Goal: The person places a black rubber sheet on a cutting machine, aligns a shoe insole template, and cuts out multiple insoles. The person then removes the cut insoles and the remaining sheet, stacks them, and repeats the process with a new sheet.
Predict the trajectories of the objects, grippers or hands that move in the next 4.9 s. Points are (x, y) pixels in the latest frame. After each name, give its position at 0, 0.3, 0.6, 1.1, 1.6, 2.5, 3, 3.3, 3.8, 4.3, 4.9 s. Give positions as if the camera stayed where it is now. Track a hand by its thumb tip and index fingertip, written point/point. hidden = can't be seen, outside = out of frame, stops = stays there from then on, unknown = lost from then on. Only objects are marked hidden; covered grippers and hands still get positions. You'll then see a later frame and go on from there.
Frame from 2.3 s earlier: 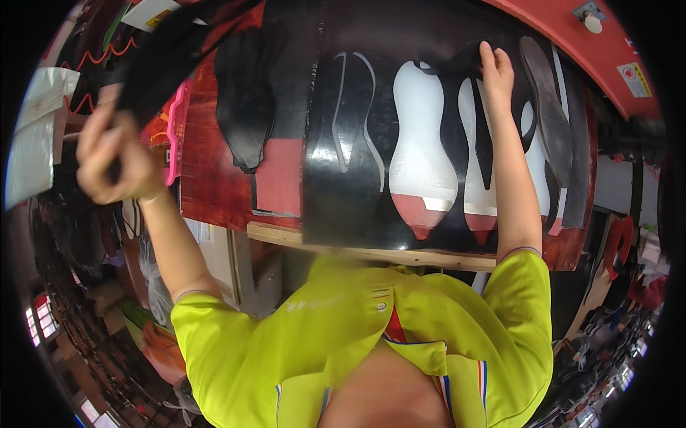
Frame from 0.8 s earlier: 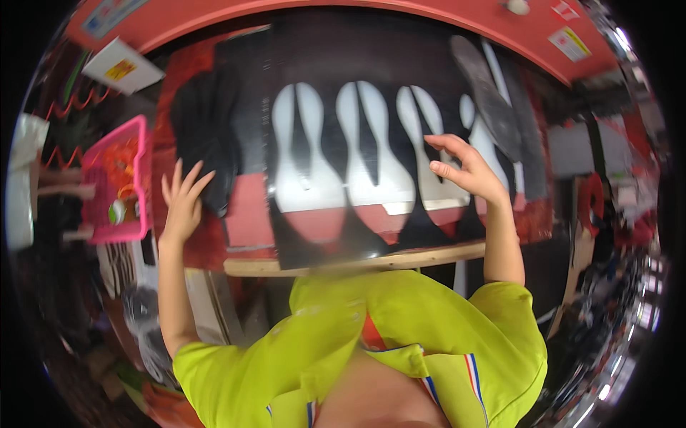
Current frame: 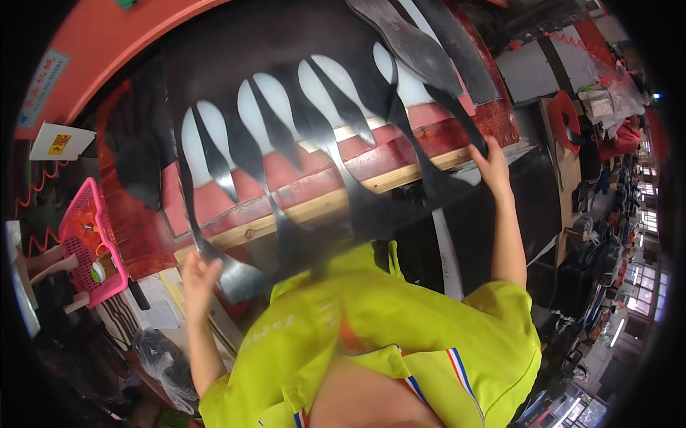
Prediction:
sole-shaped metal cutting die: (413, 45) (413, 45) (408, 60) (448, 69) (285, 67) (228, 76) (220, 49) (219, 27) (219, 27) (219, 27) (229, 86)
black rubber sheet: (300, 107) (302, 101) (294, 90) (312, 89) (290, 115) (298, 101) (303, 84) stops
red sliding table with white cutting board: (316, 160) (316, 160) (316, 160) (316, 160) (316, 160) (316, 160) (316, 160) (260, 86) (249, 38) (257, 89) (281, 202)
left hand: (219, 257)/(210, 247) (195, 212)/(172, 192) (207, 126)/(195, 102) (223, 149)/(216, 123) (239, 155)/(208, 134) (232, 157)/(216, 144) (183, 93)/(162, 87) outside (208, 59)/(185, 54) (205, 106)/(189, 98) (198, 124)/(188, 121)
right hand: (468, 141)/(478, 135) (466, 137)/(485, 114) (421, 107)/(419, 55) (469, 105)/(457, 64) (267, 87)/(270, 48) (219, 127)/(219, 83) (221, 80)/(229, 37) (295, 100)/(300, 67) (281, 58)/(287, 37) (320, 71)/(320, 42) (222, 125)/(223, 73)

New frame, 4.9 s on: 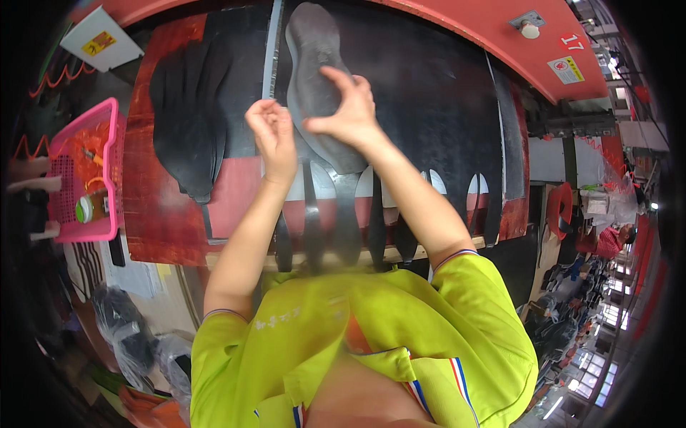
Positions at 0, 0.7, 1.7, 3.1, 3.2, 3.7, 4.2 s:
sole-shaped metal cutting die: (319, 83) (371, 87) (394, 46) (394, 46) (389, 63) (445, 113) (460, 125)
red sliding table with white cutting board: (338, 214) (338, 214) (357, 164) (363, 235) stops
left hand: (292, 112)/(277, 101) (316, 175)/(294, 180) (356, 171)/(352, 159) (383, 89)/(378, 109) (362, 85)/(370, 100) (435, 183)/(421, 168) (380, 196)/(364, 195)
right hand: (310, 123)/(328, 70) (389, 96)/(370, 64) (444, 62)/(448, 59) (380, 98)/(407, 56) (363, 117)/(391, 65) (444, 136)/(426, 95) (457, 131)/(438, 100)

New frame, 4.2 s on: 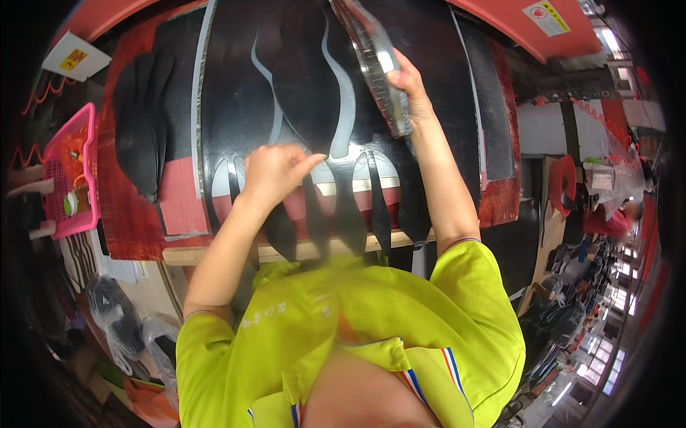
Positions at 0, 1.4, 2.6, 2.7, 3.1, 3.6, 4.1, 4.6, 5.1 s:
sole-shaped metal cutting die: (375, 62) hidden (379, 36) (382, 47) (446, 66) (462, 73) (446, 64) outside outside
red sliding table with white cutting board: (316, 209) (328, 46) (335, 205) (335, 205) (335, 205) (335, 205) (335, 205) (333, 118) (358, 29)
left hand: (317, 161)/(299, 161) (338, 55)/(326, 47) (395, 88)/(388, 104) (398, 106)/(385, 118) (446, 155)/(428, 135) (384, 164)/(374, 164) (384, 165)/(392, 136) (388, 135)/(379, 125) (365, 44)/(362, 35)
right hand: (390, 77)/(374, 51) outside/(446, 4) (372, 100)/(379, 48) (377, 108)/(380, 56) (448, 98)/(422, 59) (455, 90)/(427, 58) (432, 120)/(439, 75) (481, 18)/(476, 18) (459, 43)/(458, 54)

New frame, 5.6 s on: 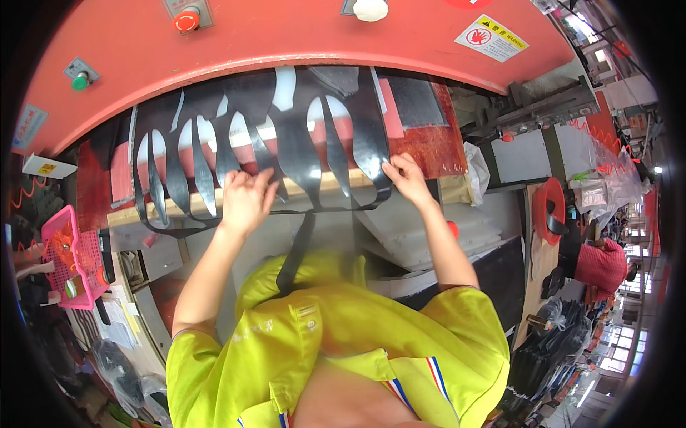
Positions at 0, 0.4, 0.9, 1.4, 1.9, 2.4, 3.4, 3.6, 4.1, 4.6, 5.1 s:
sole-shaped metal cutting die: (337, 78) (313, 143) (357, 218) (381, 212) (362, 225) (264, 150) (263, 138) stops
black rubber sheet: (263, 128) (263, 128) (263, 128) (263, 128) (260, 209) (259, 236) (252, 213) stops
bunch of black rubber insoles: hidden hidden hidden hidden (326, 283) (287, 302) (278, 324) (253, 330) (228, 309) (222, 322) (199, 328)
red sliding table with white cutting board: (268, 160) (268, 283) stops
left hand: (274, 185)/(271, 171) (342, 241)/(333, 234) (374, 283)/(362, 266) (357, 263)/(349, 261) (335, 338)/(335, 332) (338, 359)/(342, 359) (289, 347)/(287, 343) (249, 350)/(244, 346) (246, 330)/(229, 324) (238, 344)/(205, 323) (207, 353)/(187, 328)
right hand: (382, 167)/(388, 169) (338, 179)/(354, 124) (391, 212)/(378, 163) (404, 206)/(379, 169) (390, 245)/(380, 183) (293, 171)/(266, 130) (318, 325)/(311, 308) (304, 325)/(293, 310) (269, 301)/(256, 283) (211, 198)/(213, 173) (227, 203)/(218, 184)

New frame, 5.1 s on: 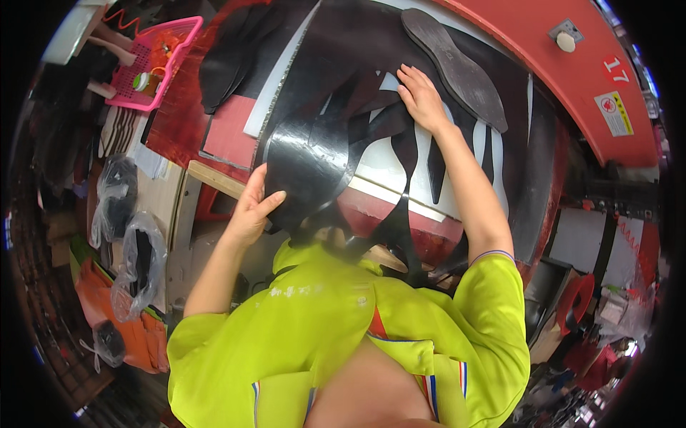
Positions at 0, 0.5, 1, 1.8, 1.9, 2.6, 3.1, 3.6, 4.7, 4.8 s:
sole-shaped metal cutting die: (456, 67) (456, 67) (456, 67) (456, 67) (456, 67) (456, 67) (456, 67) (448, 62) (415, 71) (400, 66)
bunch of black rubber insoles: (311, 155) (313, 152) (300, 143) (285, 138) (285, 140) (195, 118) (177, 11) (244, 43) (238, 50) (238, 50)
left hand: (284, 192)/(278, 158) (310, 186)/(311, 167) (241, 287)/(246, 278) (284, 181)/(277, 164) (286, 181)/(280, 164) (174, 176)/(164, 134) (164, 37)/(166, 23) (232, 81)/(201, 62) (338, 109)/(340, 63) (337, 110)/(334, 62)
right hand: (397, 87)/(397, 71) (393, 88)/(379, 59) (375, 77)/(371, 60) (371, 74)/(373, 56) (369, 72)/(373, 55) (366, 54)/(371, 38) (366, 62)/(373, 44) (431, 89)/(455, 57) (412, 111)/(427, 72) (397, 108)/(411, 66)

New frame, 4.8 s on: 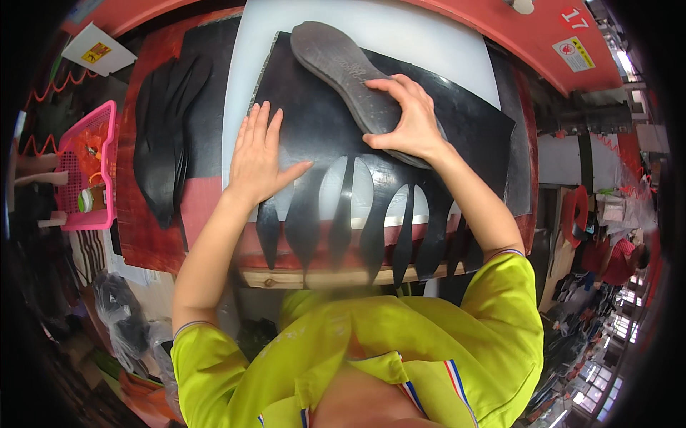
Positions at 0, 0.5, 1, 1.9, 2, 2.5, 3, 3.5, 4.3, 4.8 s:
sole-shaped metal cutting die: (356, 88) (353, 112) (350, 109) outside outside outside outside (369, 90) (446, 104) (449, 125)
black rubber sheet: (364, 155) (377, 184) (394, 25) (394, 25) (394, 25) (394, 25) (394, 25) (394, 25) (379, 172) (392, 169)
red sliding table with white cutting board: (332, 241) (332, 241) (332, 241) (344, 119) (345, 98) (360, 69) (353, 242) stops
single black rubber insole: hidden hidden hidden hidden hidden hidden hidden (346, 93) (355, 126) (376, 131)
left hand: (305, 161)/(281, 109) (291, 148)/(269, 103) (280, 86)/(264, 66) (359, 134)/(350, 117) (359, 100)/(347, 92) (356, 72)/(343, 75) (336, 78)/(329, 79) (339, 112)/(330, 122) (320, 135)/(295, 110) (329, 95)/(322, 76)
right hand: (370, 139)/(370, 85) (421, 135)/(425, 107) (409, 180)/(420, 152) (509, 7)/(498, 11) (505, 7)/(494, 13) (422, 88)/(431, 89) (377, 86)/(389, 45) (382, 124)/(364, 74) (455, 156)/(448, 104) (465, 174)/(473, 119)

